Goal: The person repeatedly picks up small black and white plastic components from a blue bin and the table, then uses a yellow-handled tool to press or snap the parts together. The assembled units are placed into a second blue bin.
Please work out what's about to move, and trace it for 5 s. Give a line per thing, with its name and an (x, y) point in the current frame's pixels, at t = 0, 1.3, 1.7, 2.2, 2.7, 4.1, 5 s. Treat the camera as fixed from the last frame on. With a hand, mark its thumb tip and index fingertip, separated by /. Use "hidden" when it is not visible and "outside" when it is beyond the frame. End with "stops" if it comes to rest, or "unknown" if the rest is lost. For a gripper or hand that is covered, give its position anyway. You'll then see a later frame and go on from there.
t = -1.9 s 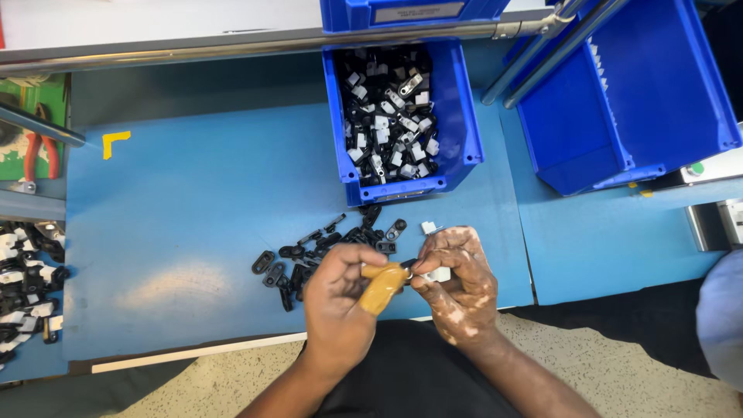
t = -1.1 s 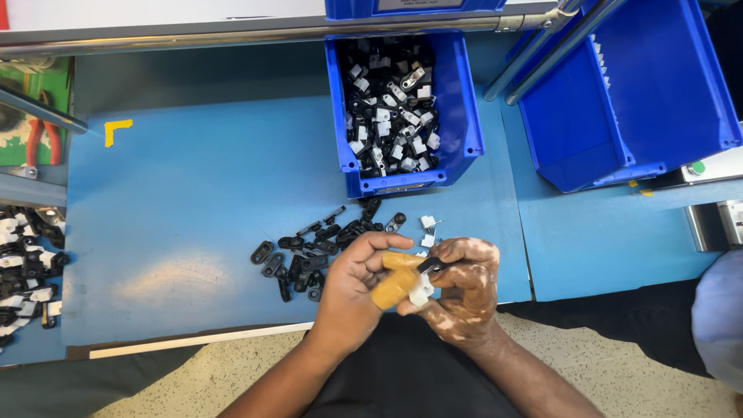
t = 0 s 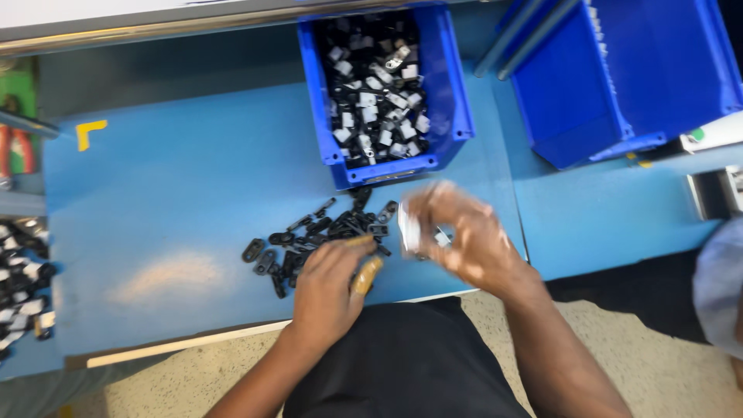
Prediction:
black oval plastic part: hidden (382, 265) (394, 275) (384, 269) (386, 272) hidden hidden
white plastic block with pin: hidden (398, 257) (392, 262) (395, 264) (413, 273) (376, 148) hidden
black oval plastic part: hidden hidden hidden hidden hidden (378, 230) (372, 261)
left hand: (370, 269)/(370, 248) (369, 260)/(384, 253) (378, 282)/(380, 253) (387, 250)/(382, 233) (369, 276)/(361, 256) (361, 249)/(364, 224) (361, 259)/(377, 239)
right hand: (405, 247)/(412, 223) (399, 264)/(403, 250) (397, 271)/(391, 247) (389, 272)/(404, 245) (396, 275)/(401, 259) (432, 211)/(447, 182) (397, 259)/(402, 244)

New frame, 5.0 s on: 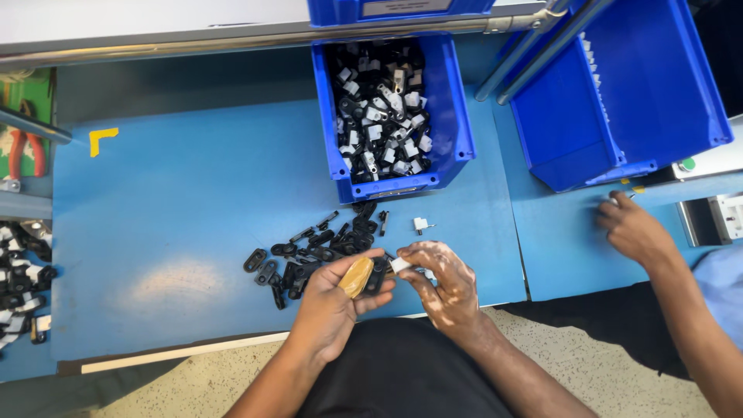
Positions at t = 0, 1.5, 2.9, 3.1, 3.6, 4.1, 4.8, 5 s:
black oval plastic part: (376, 274) (397, 282) (424, 270) (414, 268) hidden hidden hidden hidden
white plastic block with pin: (401, 264) (420, 280) (415, 296) (416, 288) hidden hidden hidden hidden
black oval plastic part: hidden hidden hidden hidden hidden (379, 254) (381, 300) (396, 291)
white plastic block with pin: hidden hidden hidden hidden (427, 273) (414, 316) (392, 284) (396, 278)
left hand: (365, 271)/(381, 252) (379, 282)/(376, 263) (393, 284)/(399, 261) (373, 283)/(385, 256) (389, 263)/(396, 251) (368, 261)/(365, 240) (381, 271)/(386, 282) (387, 295)/(377, 272)
right hand: (400, 272)/(405, 257) (409, 289)/(415, 266) (401, 301)/(427, 284) (403, 304)/(428, 274) (426, 280)/(426, 265) (418, 329)/(406, 311) (408, 290)/(400, 286) (401, 289)/(401, 266)

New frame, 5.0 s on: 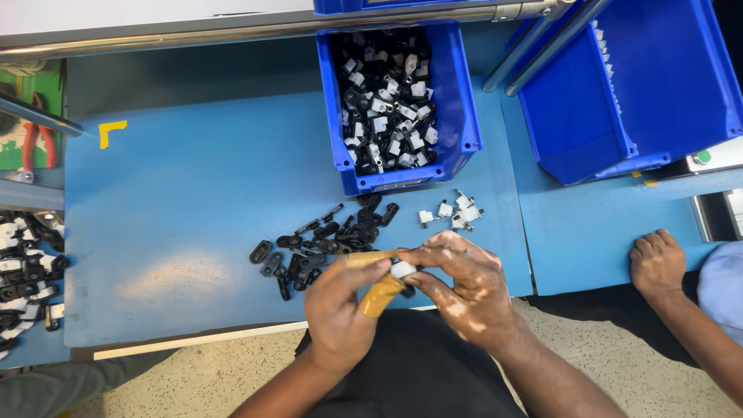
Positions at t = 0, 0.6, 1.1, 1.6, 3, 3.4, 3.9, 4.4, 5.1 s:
black oval plastic part: (403, 282) (394, 279) (401, 269) (411, 262) hidden hidden hidden hidden hidden
white plastic block with pin: (403, 269) (407, 271) (434, 281) (417, 280) hidden hidden hidden hidden hidden
black oval plastic part: (389, 214) (389, 214) (389, 214) (389, 214) (402, 238) (395, 268) (396, 278) (403, 259) (402, 276)
white plastic block with pin: hidden hidden hidden hidden (438, 249) (413, 256) (409, 272) (409, 270) (426, 289)
left hand: (394, 286)/(383, 263) (390, 272)/(375, 253) (399, 288)/(376, 254) (395, 251)/(388, 233) (396, 247)/(397, 229) (387, 260)/(399, 252) (389, 266)/(402, 261) (388, 271)/(388, 242) (390, 285)/(378, 262)
right hand: (408, 280)/(407, 257) (401, 285)/(416, 262) (396, 278)/(410, 267) (398, 301)/(421, 262) (440, 256)/(434, 241) (414, 266)/(416, 250) (415, 278)/(410, 262) (403, 285)/(418, 258) (400, 285)/(405, 276)

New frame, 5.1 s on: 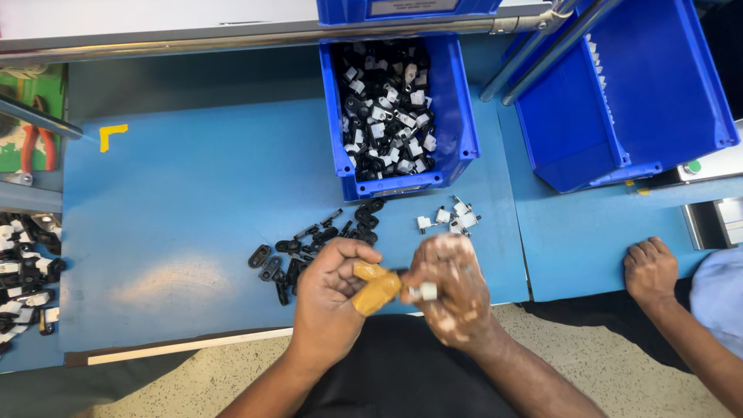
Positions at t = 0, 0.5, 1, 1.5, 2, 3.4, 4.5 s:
black oval plastic part: (401, 279) (405, 262) (422, 260) (421, 256) hidden hidden hidden
white plastic block with pin: (425, 291) (432, 268) (409, 285) (428, 258) hidden hidden hidden
black oval plastic part: hidden hidden hidden hidden hidden (382, 285) (392, 270)
white plastic block with pin: hidden hidden hidden (418, 224) (422, 241) (396, 274) (404, 273)
left hand: (389, 288)/(378, 265) (389, 282)/(377, 260) (400, 267)/(392, 248) (368, 257)/(364, 239) (377, 237)/(382, 226) (385, 270)/(395, 264) (376, 278)/(365, 258)
right hand: (399, 287)/(404, 279) (410, 279)/(418, 257) (404, 291)/(426, 272) (431, 272)/(436, 246) (424, 249)/(422, 233) (407, 282)/(401, 272) (394, 282)/(406, 260)

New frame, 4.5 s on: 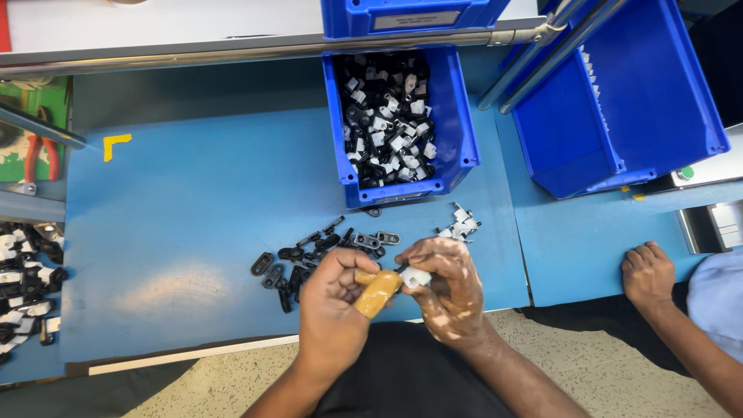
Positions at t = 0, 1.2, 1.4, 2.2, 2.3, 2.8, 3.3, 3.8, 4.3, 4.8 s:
black oval plastic part: (403, 274) (444, 287) (475, 279) hidden hidden hidden hidden hidden hidden hidden
white plastic block with pin: (416, 278) (445, 315) (486, 294) hidden hidden hidden hidden hidden hidden hidden
black oval plastic part: hidden hidden hidden hidden hidden (410, 260) (411, 285) (397, 290) (412, 294) (401, 284)
white plastic block with pin: hidden hidden hidden (452, 235) (446, 245) (449, 252) (425, 271) (415, 286) stops
left hand: (387, 282)/(376, 262) (427, 292)/(424, 271) (460, 277)/(456, 259) (399, 232)/(400, 222) (400, 236)/(406, 221) (397, 264)/(401, 247) (391, 277)/(406, 263) (391, 281)/(406, 285) (395, 306)/(399, 278) (390, 301)/(384, 259)
right hand: (405, 286)/(417, 264) (412, 343)/(457, 299) (455, 321)/(489, 276) (449, 240)/(450, 226) (442, 249)/(440, 238) (449, 262)/(450, 244) (429, 278)/(426, 266) (423, 289)/(421, 283) (416, 290)/(418, 268) (414, 296)/(424, 269)

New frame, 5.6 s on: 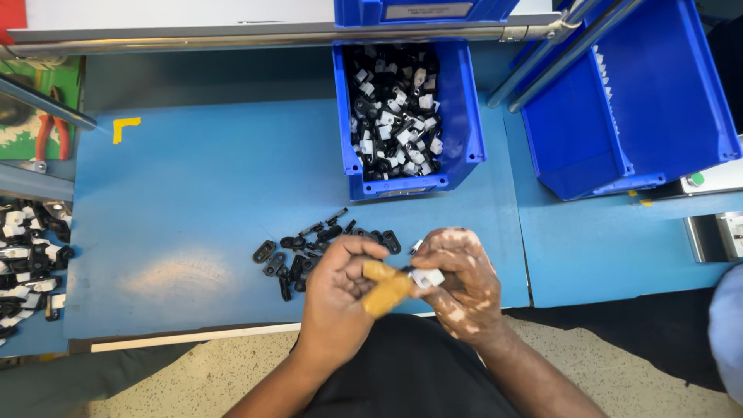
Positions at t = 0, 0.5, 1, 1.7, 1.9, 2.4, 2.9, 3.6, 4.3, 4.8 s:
black oval plastic part: (407, 276) (416, 260) (427, 260) hidden hidden hidden hidden hidden hidden hidden
white plastic block with pin: (427, 278) (444, 270) (417, 284) hidden hidden hidden hidden hidden hidden hidden
black oval plastic part: hidden hidden hidden hidden (382, 242) (411, 271) (394, 285) (397, 277) (412, 289) (407, 273)
white plastic block with pin: hidden hidden hidden (451, 284) (448, 282) (427, 264) (407, 274) (409, 279) (444, 294) (415, 286)
left hand: (400, 296)/(382, 264) (400, 281)/(387, 259) (402, 274)/(393, 255) (388, 252)/(388, 240) (395, 251)/(387, 239) (396, 281)/(404, 255) (390, 272)/(402, 273) (386, 295)/(387, 257) (394, 295)/(383, 274) (398, 266)/(391, 249)
right hand: (407, 292)/(420, 265) (420, 282)/(431, 257) (407, 294)/(428, 273) (465, 272)/(465, 256) (443, 286)/(438, 268) (428, 274)/(433, 254) (414, 283)/(410, 273) (412, 296)/(419, 264) (412, 307)/(422, 289) (404, 304)/(420, 274)

